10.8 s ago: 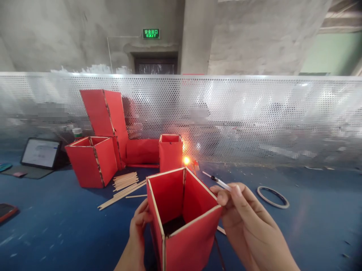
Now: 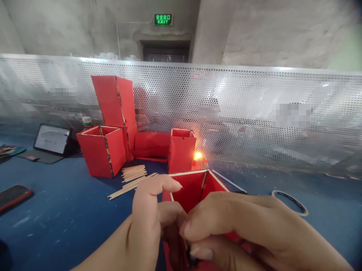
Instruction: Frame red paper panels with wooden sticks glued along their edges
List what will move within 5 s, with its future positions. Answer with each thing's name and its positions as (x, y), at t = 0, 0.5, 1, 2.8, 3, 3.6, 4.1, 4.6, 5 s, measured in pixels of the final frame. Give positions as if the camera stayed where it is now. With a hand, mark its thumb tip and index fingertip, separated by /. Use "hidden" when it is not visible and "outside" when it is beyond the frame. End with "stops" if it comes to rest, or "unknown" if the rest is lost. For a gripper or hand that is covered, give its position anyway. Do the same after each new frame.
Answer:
short glue stick with blackened tip: (192, 254) (191, 253) (194, 258) hidden (193, 258) (190, 251) (190, 251) (191, 250) (191, 246)
right hand: (187, 236)/(180, 251) (186, 242)/(185, 254) (188, 240)/(184, 258) unknown

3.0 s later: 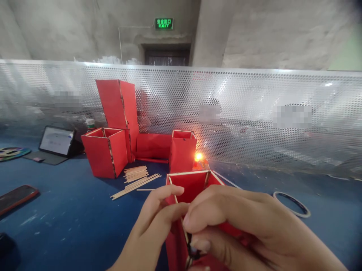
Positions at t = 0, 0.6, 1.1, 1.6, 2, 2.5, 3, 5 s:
short glue stick with blackened tip: (193, 247) (191, 241) (190, 241) (191, 240) (191, 237) (193, 231) (192, 235) hidden
left hand: (199, 266)/(191, 210) (197, 254)/(196, 224) (206, 264)/(192, 231) (200, 256)/(192, 237) (200, 253)/(193, 232) (201, 260)/(193, 232) (193, 253)/(188, 228) (196, 249)/(188, 235)
right hand: (186, 226)/(185, 245) (186, 229)/(182, 243) (184, 226)/(183, 239) (187, 231)/(187, 245) (191, 230)/(199, 247) (191, 241)/(192, 240) (200, 225)/(191, 245) unknown

